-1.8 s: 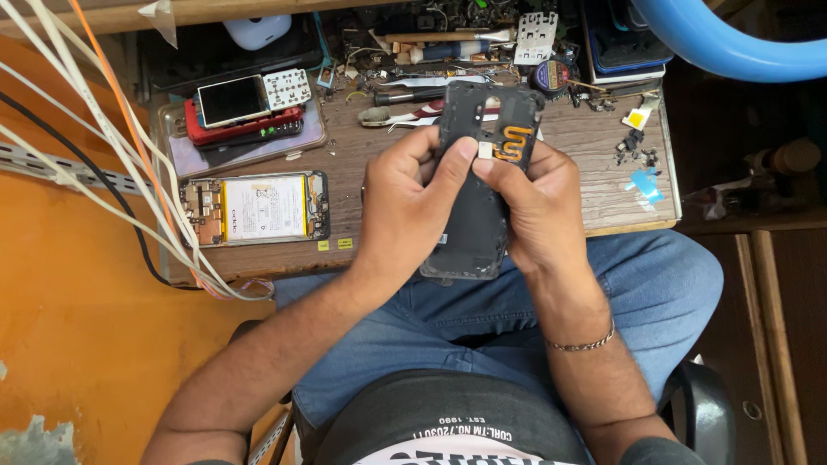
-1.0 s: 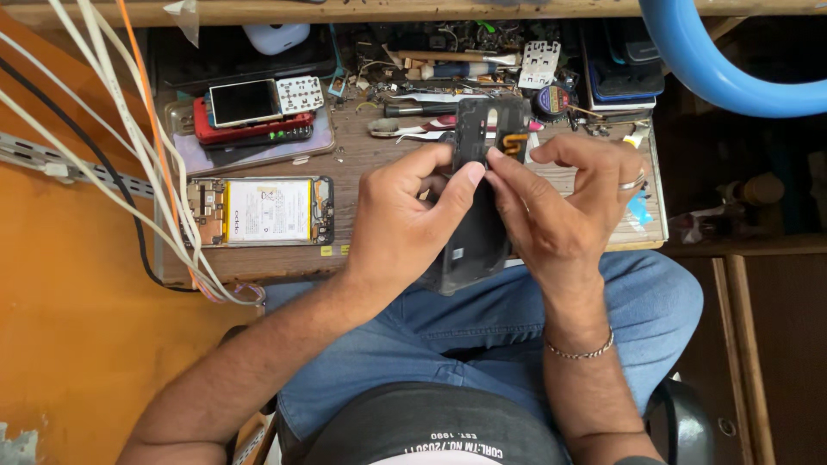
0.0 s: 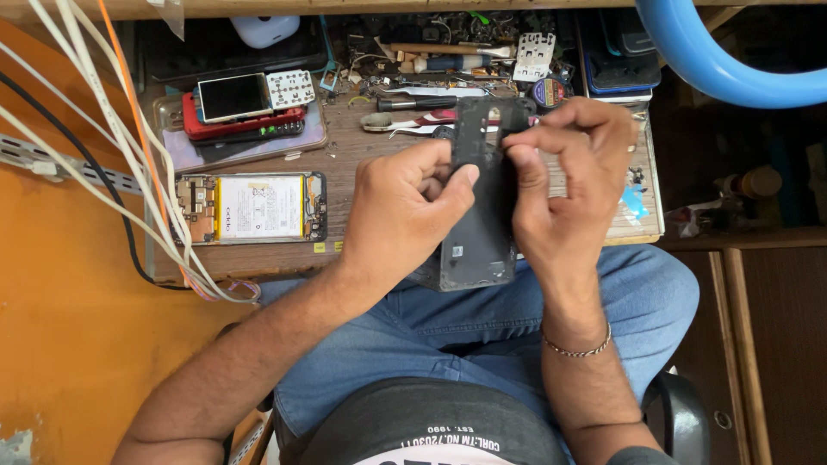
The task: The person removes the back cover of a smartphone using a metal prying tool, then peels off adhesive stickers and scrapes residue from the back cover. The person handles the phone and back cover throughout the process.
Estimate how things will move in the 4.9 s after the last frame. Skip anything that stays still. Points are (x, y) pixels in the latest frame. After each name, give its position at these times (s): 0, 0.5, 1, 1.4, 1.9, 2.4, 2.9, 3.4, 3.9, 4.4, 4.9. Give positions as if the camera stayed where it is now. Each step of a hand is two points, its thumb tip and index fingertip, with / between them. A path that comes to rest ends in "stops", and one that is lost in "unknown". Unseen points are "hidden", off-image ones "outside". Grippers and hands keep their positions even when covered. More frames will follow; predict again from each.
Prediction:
dark phone back cover: (483, 194) (484, 188) (484, 182) (488, 189) (490, 191) (486, 191) (487, 191) (489, 192) (476, 189) (428, 174) (439, 172)
fingerprint sensor with orange flex cable: (514, 134) (517, 127) (511, 133) (515, 137) (518, 136) (517, 138) (518, 134) (522, 129) (541, 134) (549, 194) (545, 207)
left hand: (472, 174)/(468, 171) (467, 166)/(471, 166) (466, 167)/(467, 167) (472, 173)/(474, 170) (475, 175)/(475, 174) (471, 175)/(472, 176) (472, 174)/(473, 174) (473, 174)/(470, 178) (461, 171)/(463, 169) (408, 147)/(416, 139) (417, 151)/(425, 143)
right hand: (511, 143)/(519, 147) (510, 148)/(525, 132) (536, 155)/(558, 135) (503, 166)/(520, 148) (509, 154)/(531, 155) (517, 147)/(539, 146) (525, 142)/(538, 147) (530, 139)/(535, 147) (540, 142)/(547, 147) (562, 199)/(576, 180) (578, 171)/(586, 159)

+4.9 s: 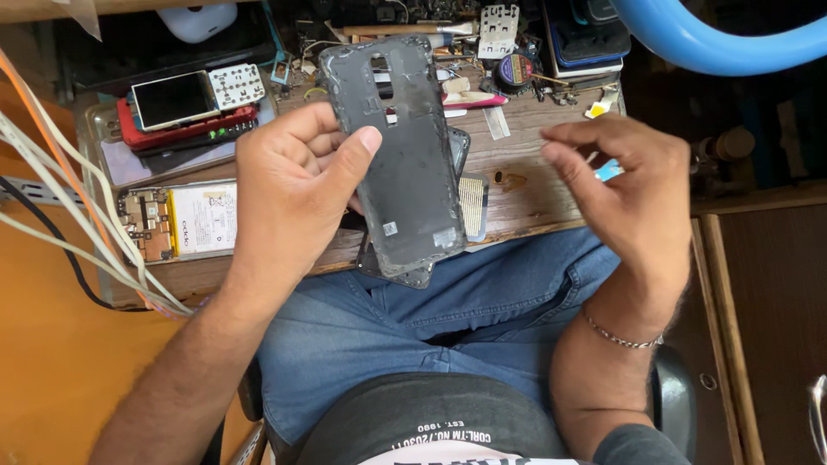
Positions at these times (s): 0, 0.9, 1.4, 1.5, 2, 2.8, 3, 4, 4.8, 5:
dark phone back cover: (398, 158) outside hidden hidden hidden hidden hidden hidden hidden hidden
black smartphone body without cover: (454, 161) (454, 161) (454, 161) (454, 161) (432, 208) (336, 267) (335, 269) (337, 274) (343, 287) (343, 281)
black and gold screen protector pack: (472, 208) (472, 208) (472, 208) (472, 208) (472, 208) (472, 208) (472, 208) (432, 219) (659, 155) hidden
left hand: (372, 136)/(381, 127) (352, 138)/(394, 122) (379, 167)/(397, 154) (374, 169)/(393, 155) (396, 177)/(391, 164) (240, 225)/(354, 205) (233, 229)/(350, 207) (248, 233)/(360, 213) (254, 235)/(376, 225) (259, 229)/(376, 220)
right hand: (546, 147)/(553, 133) (635, 96)/(548, 72) (531, 124)/(513, 94) (485, 228)/(479, 232) (438, 280)/(422, 286) (418, 200)/(418, 182) (384, 150)/(380, 134) (469, 283)/(471, 186) (766, 213)/(761, 185) outside

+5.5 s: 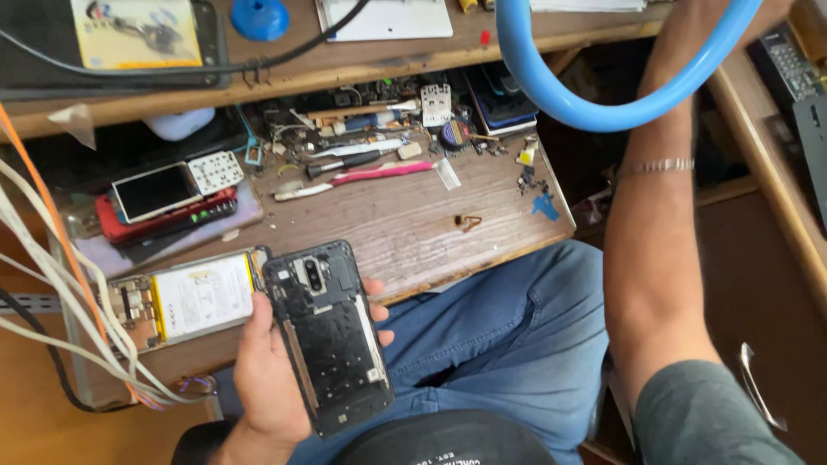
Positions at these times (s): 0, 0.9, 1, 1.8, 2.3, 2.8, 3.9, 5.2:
black smartphone body without cover: (328, 337) (333, 324) (333, 332) (368, 342) (373, 348) stops
flat metal prying tool: hidden hidden hidden (479, 264) (475, 274) (423, 264) (425, 257) (418, 257)
left hand: (250, 292)/(349, 272) (254, 284)/(356, 266) (252, 290)/(350, 261) (324, 292)/(395, 291) (358, 307)/(403, 305) stops
right hand: outside (559, 215)/(558, 196) (550, 256)/(543, 235) (477, 287)/(469, 237) (444, 267)/(434, 247) (387, 272)/(390, 260) (385, 274)/(393, 264) (377, 272)/(390, 265)

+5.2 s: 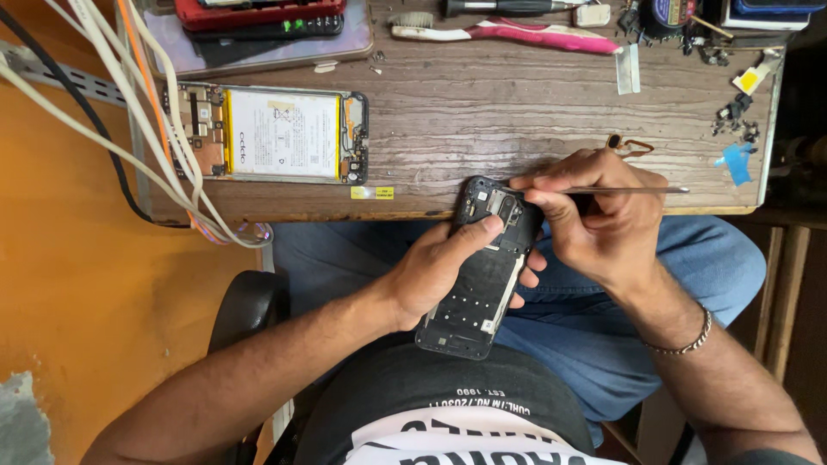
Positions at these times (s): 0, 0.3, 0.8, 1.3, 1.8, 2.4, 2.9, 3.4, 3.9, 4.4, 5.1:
black smartphone body without cover: (478, 269) (478, 268) (479, 266) (476, 265) (486, 263) (482, 266) (476, 263) (480, 261) (497, 264) (500, 264) (490, 258)
flat metal prying tool: (597, 190) (591, 189) (601, 179) (588, 192) (599, 169) (602, 196) (504, 193) (522, 172) (769, 124) outside (587, 176)
left hand: (494, 216)/(530, 234) (494, 215)/(529, 233) (493, 214)/(531, 231) (493, 213)/(530, 232) (498, 210)/(536, 230) (497, 214)/(534, 233) (498, 209)/(529, 226) (499, 210)/(529, 228) (514, 215)/(552, 235) (515, 211)/(555, 235) (504, 207)/(541, 224)
right hand: (531, 186)/(552, 183) (527, 182)/(546, 184) (536, 181)/(554, 175) (521, 180)/(541, 183) (532, 175)/(546, 170) (569, 169)/(550, 158) (524, 184)/(509, 175) (514, 174)/(523, 167) (731, 125)/(748, 147) outside (543, 175)/(551, 156)

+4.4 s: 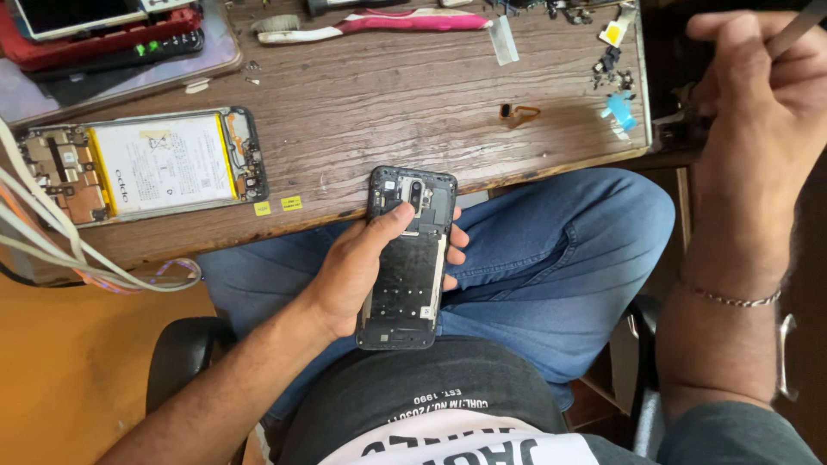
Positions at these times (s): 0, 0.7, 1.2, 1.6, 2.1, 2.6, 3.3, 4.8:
black smartphone body without cover: (406, 258) (397, 255) (394, 254) (394, 251) (396, 250) (418, 307) (402, 220) (381, 167)
flat metal prying tool: (795, 31) (451, 156) (478, 135) (477, 147) (475, 151) (529, 200) (581, 122) (518, 127)
left hand: (404, 204)/(454, 218) (394, 202)/(439, 210) (393, 199)/(439, 208) (392, 198)/(435, 206) (395, 198)/(432, 210) (427, 266)/(464, 251) (421, 198)/(469, 181) (417, 158)/(439, 144)
right hand: (741, 42)/(720, 58) (412, 163)/(414, 143) (423, 148)/(436, 147) (421, 153)/(431, 152) (413, 155)/(421, 154) (463, 213)/(493, 228) (504, 113)/(512, 100) (446, 91)/(465, 85)

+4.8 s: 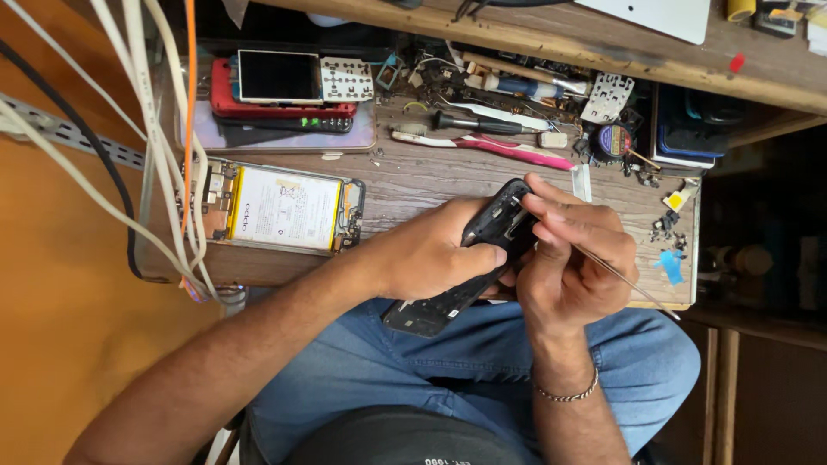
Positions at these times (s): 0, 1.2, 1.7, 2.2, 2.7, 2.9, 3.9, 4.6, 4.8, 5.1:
flat metal prying tool: (602, 264) (608, 234) (596, 252) (599, 229) (679, 238) (563, 256) (536, 206) (713, 218) (682, 237) (710, 255)
left hand: (500, 260)/(519, 254) (498, 255)/(522, 245) (497, 258)/(513, 250) (498, 258)/(527, 238) (495, 261)/(530, 240) (497, 259)/(527, 241) (499, 256)/(526, 248) (493, 251)/(527, 233) (495, 250)/(526, 238) (495, 252)/(528, 240)
right hand: (548, 220)/(563, 220) (550, 212)/(565, 205) (538, 212)/(545, 215) (551, 211)/(557, 207) (617, 226)/(610, 217) (527, 220)/(534, 198) (528, 194)/(523, 189) (686, 207)/(688, 234) (653, 228)/(678, 252) (677, 239)/(690, 233)

